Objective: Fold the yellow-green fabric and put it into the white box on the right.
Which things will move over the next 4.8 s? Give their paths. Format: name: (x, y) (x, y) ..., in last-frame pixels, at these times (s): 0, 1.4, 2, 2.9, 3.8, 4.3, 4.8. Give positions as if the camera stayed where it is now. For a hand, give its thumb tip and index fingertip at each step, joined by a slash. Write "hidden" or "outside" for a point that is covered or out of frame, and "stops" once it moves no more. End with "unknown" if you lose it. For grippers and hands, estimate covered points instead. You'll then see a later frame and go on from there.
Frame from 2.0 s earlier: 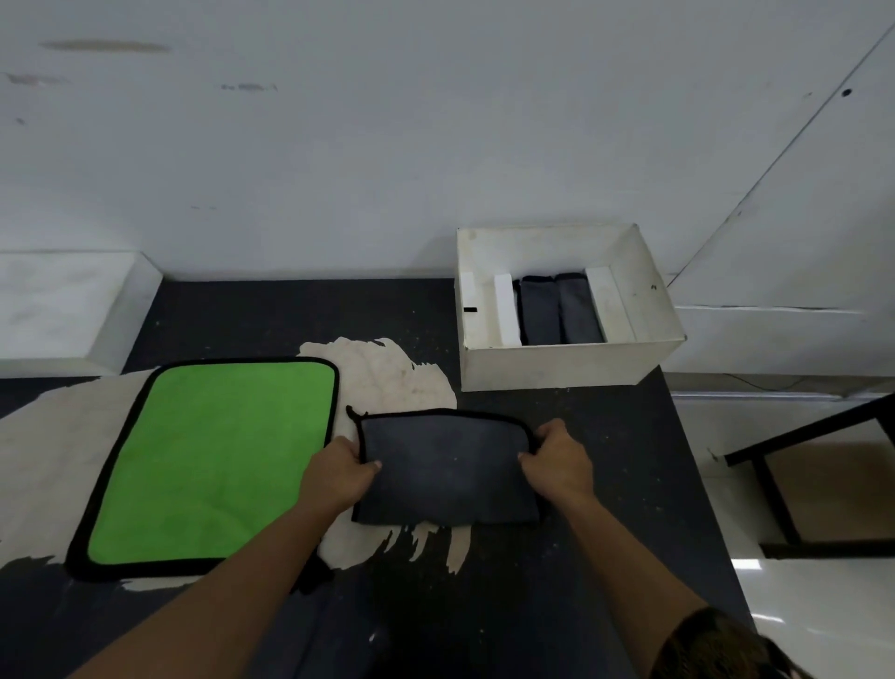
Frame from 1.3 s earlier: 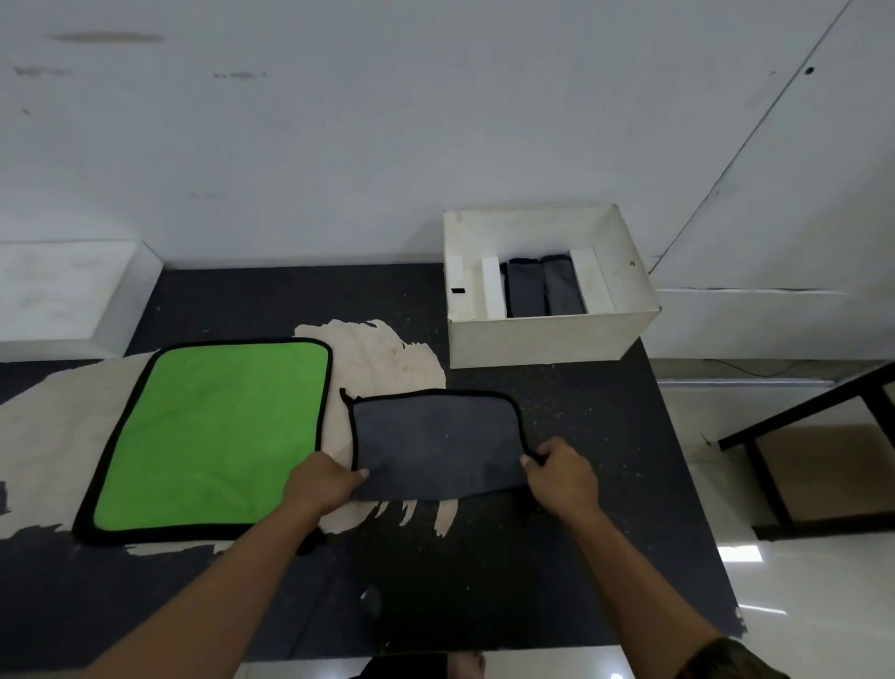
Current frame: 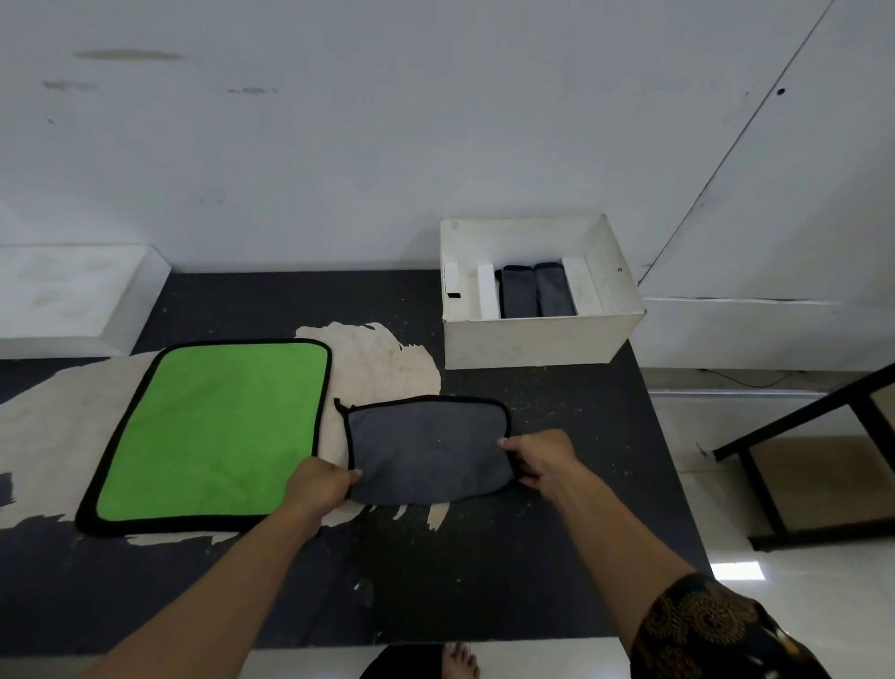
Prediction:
dark gray cloth with black trim: (428, 451) (442, 474) (443, 474) (421, 475) (401, 469) stops
left hand: (357, 477)/(342, 491) (406, 484)/(378, 445) (402, 521)/(413, 473) (456, 440)/(459, 443) (379, 488)/(372, 452) (367, 485)/(359, 445) (395, 468)/(387, 419)
right hand: (496, 447)/(508, 450) (490, 469)/(519, 442) (528, 474)/(532, 482) (445, 476)/(442, 448) (433, 516)/(428, 484) (437, 529)/(424, 497) (410, 497)/(413, 432)

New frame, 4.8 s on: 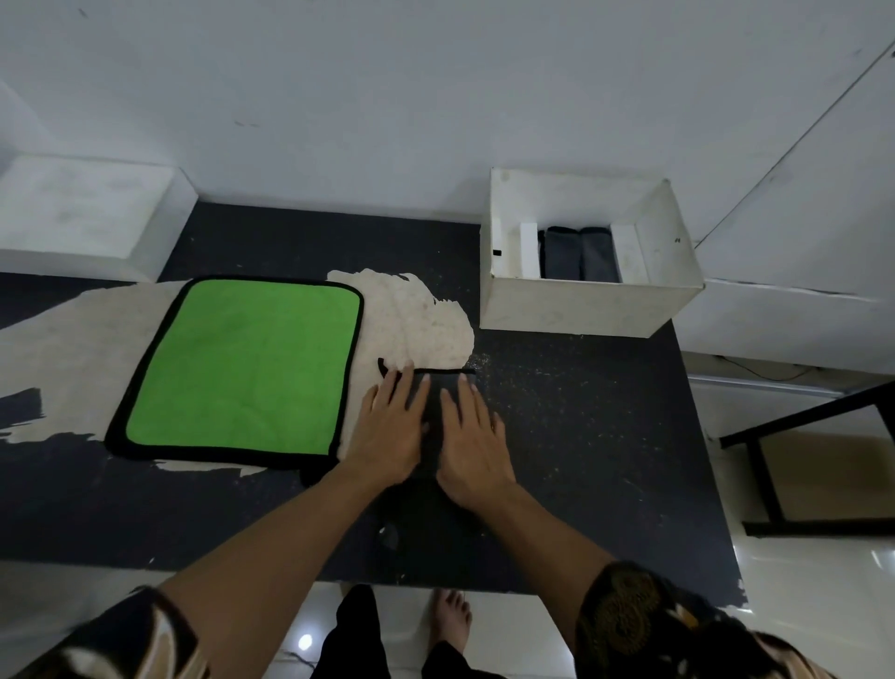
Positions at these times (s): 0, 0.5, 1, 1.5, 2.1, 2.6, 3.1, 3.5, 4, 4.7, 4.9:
dark gray cloth with black trim: (431, 427) (423, 423) (429, 425) (429, 424) (431, 428) (504, 459) (509, 476) (519, 482) (484, 453) (465, 458) (465, 456)
left hand: (426, 421)/(421, 372) (415, 456)/(401, 401) (392, 454)/(378, 453) (382, 461)/(371, 473) (401, 459)/(402, 422) (493, 434)/(493, 418) (558, 429)/(483, 384) (531, 422)/(510, 407) (462, 411)/(467, 413) (438, 417)/(438, 420) (441, 415)/(440, 415)
right hand: (440, 451)/(447, 388) (432, 462)/(444, 392) (456, 449)/(473, 426) (442, 473)/(438, 465) (457, 443)/(478, 426) (527, 470)/(528, 470) (526, 476)/(529, 445) (517, 491)/(537, 468) (512, 507)/(514, 488) (475, 513)/(468, 495) (479, 512)/(467, 495)

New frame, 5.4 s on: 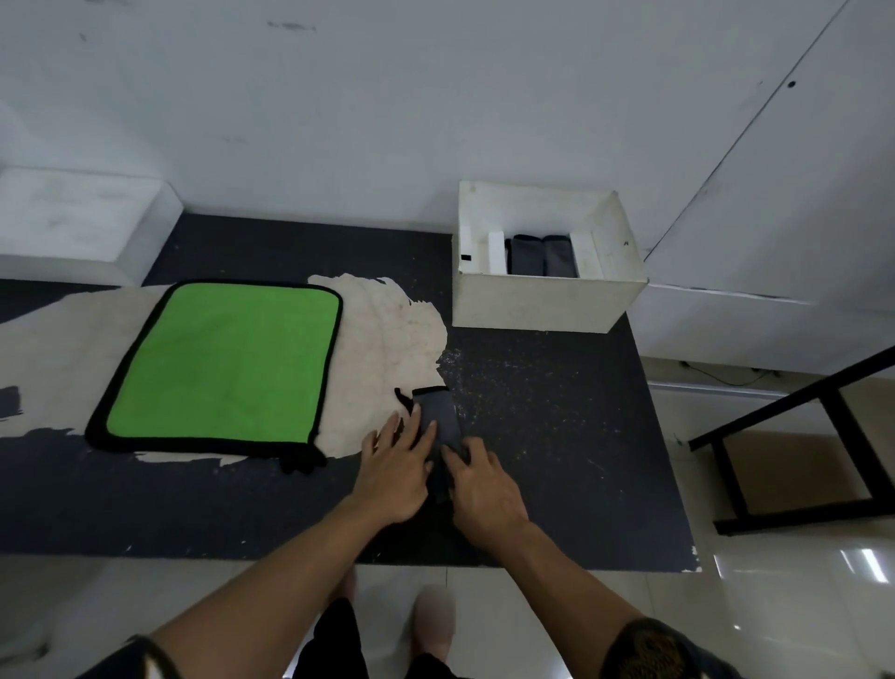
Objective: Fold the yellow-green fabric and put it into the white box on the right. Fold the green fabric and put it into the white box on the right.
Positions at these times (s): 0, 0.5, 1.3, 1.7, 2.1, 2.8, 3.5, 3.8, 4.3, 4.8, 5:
dark gray cloth with black trim: (441, 437) (438, 439) (432, 443) (428, 397) (449, 361) (530, 249) (502, 266) (493, 276) (500, 268) (494, 252) (507, 246)
left hand: (430, 459)/(433, 416) (422, 445)/(418, 425) (396, 440)/(393, 403) (410, 389)/(407, 386) (419, 344)/(435, 323) (521, 239)/(514, 197) (506, 255)/(503, 252) (495, 276)/(490, 268) (507, 261)/(500, 259) (484, 243)/(481, 225) (441, 247)/(430, 212)
right hand: (454, 493)/(445, 439) (443, 466)/(455, 441) (431, 441)/(437, 442) (406, 413)/(413, 396) (427, 347)/(440, 351) (551, 205)/(562, 202) (514, 234)/(511, 224) (504, 241)/(513, 242) (511, 229)/(516, 226) (488, 241)/(490, 229) (462, 228)/(476, 210)

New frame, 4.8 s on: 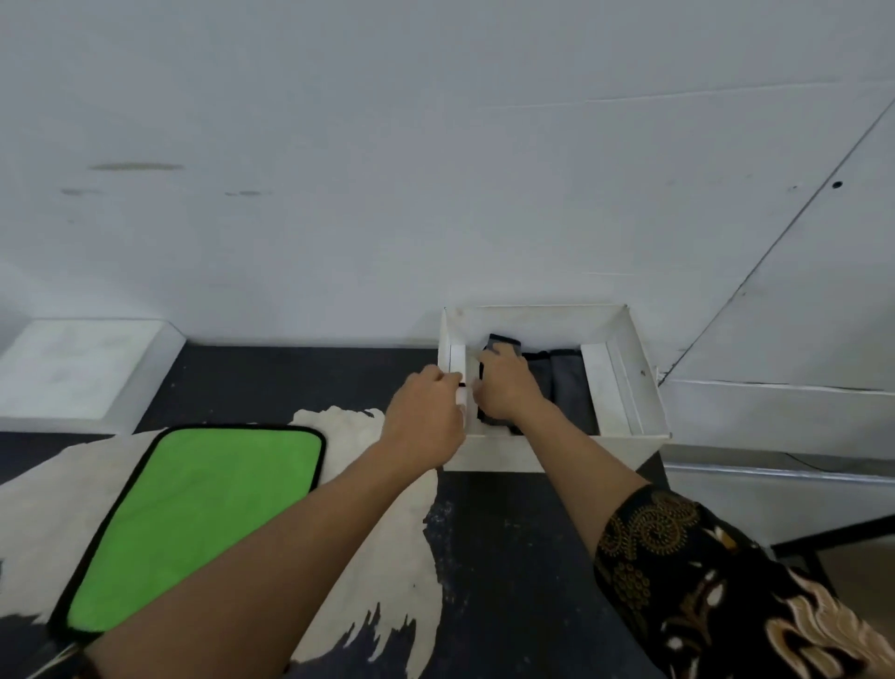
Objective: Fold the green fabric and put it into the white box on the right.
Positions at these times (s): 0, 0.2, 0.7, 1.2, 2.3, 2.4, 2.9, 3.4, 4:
green cloth with gray back: (193, 515) (193, 515) (193, 515) (193, 515) (207, 532) (206, 529) (206, 533) (195, 520) (183, 521)
left hand: (459, 403)/(458, 376) (406, 416)/(396, 372) (147, 563)/(140, 499) outside/(99, 626) (84, 605)/(77, 604) (84, 602)/(70, 601) (60, 603)/(50, 575) (61, 559)/(70, 558) (39, 532)/(38, 535)
right hand: (474, 382)/(479, 362) (434, 386)/(453, 357) (221, 580)/(272, 517) (189, 678)/(217, 617) (217, 627)/(254, 613) (217, 631)/(261, 608) (265, 614)/(272, 579) (273, 584)/(257, 552) (242, 565)/(231, 530)

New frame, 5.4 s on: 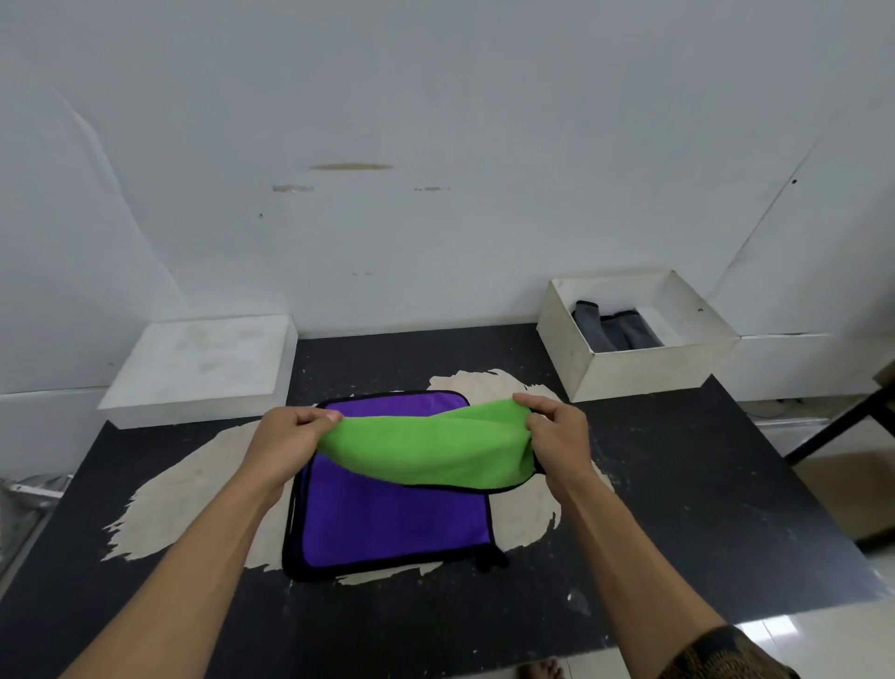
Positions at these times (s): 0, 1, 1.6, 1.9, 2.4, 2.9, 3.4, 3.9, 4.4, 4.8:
green cloth with gray back: (431, 447) (667, 384) (635, 501) (639, 508) (634, 509) (639, 506) (642, 509) (639, 504) (639, 497) (645, 484)
left hand: (335, 416)/(344, 417) (556, 359)/(560, 322) (563, 553)/(557, 527) (568, 570)/(564, 551) (586, 572)/(564, 510) (585, 593)/(560, 575) (641, 626)/(633, 594) (617, 621)/(619, 607) (575, 615)/(591, 591) (566, 496)/(567, 493)
right hand: (532, 425)/(513, 398) (798, 395)/(789, 348) (727, 518)/(710, 490) (737, 519)/(734, 502) (670, 534)/(668, 480) (710, 556)/(714, 539) (706, 603)/(687, 569) (713, 587)/(687, 560) (740, 565)/(712, 551) (722, 499)/(720, 487)

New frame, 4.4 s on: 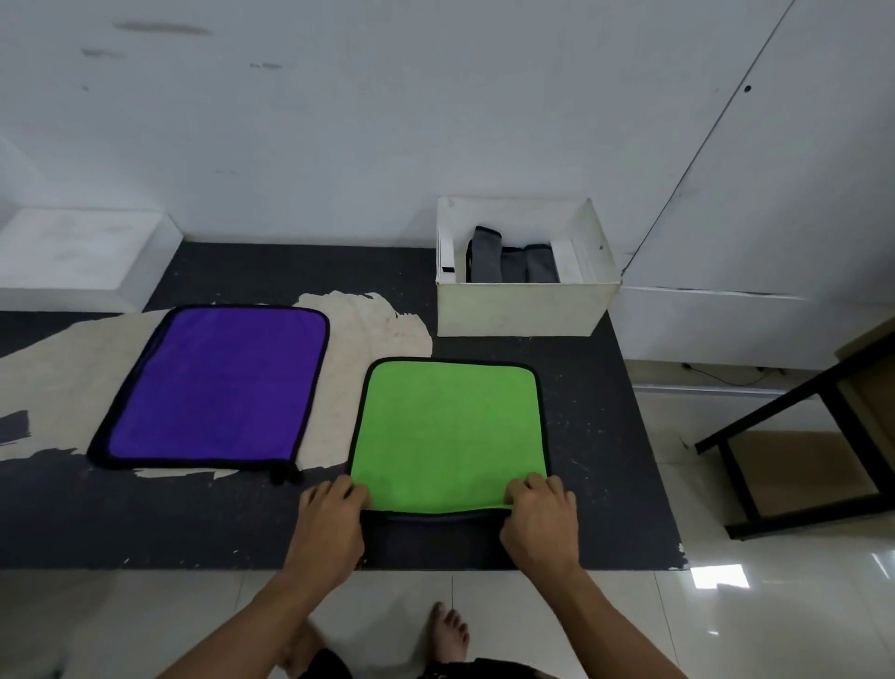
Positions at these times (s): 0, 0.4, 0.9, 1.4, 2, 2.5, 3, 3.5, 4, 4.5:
green cloth with gray back: (449, 437) (452, 424) (452, 406) (451, 404) (451, 399) (451, 396) (451, 397) (451, 402) (446, 419) (454, 423)
left hand: (339, 536)/(364, 517) (356, 425)/(361, 422) (367, 377)/(364, 378) (370, 387)/(369, 392) (372, 374)/(372, 378) (381, 379)/(364, 368) (371, 411)/(348, 401) (369, 402)/(359, 425) (434, 429)/(425, 383) (399, 431)/(379, 391)
right hand: (526, 515)/(512, 499) (537, 450)/(540, 438) (536, 389)/(541, 383) (533, 389)/(535, 383) (536, 387)/(544, 377) (538, 386)/(544, 368) (533, 419)/(551, 400) (540, 409)/(548, 426) (449, 425)/(468, 392) (497, 441)/(520, 407)

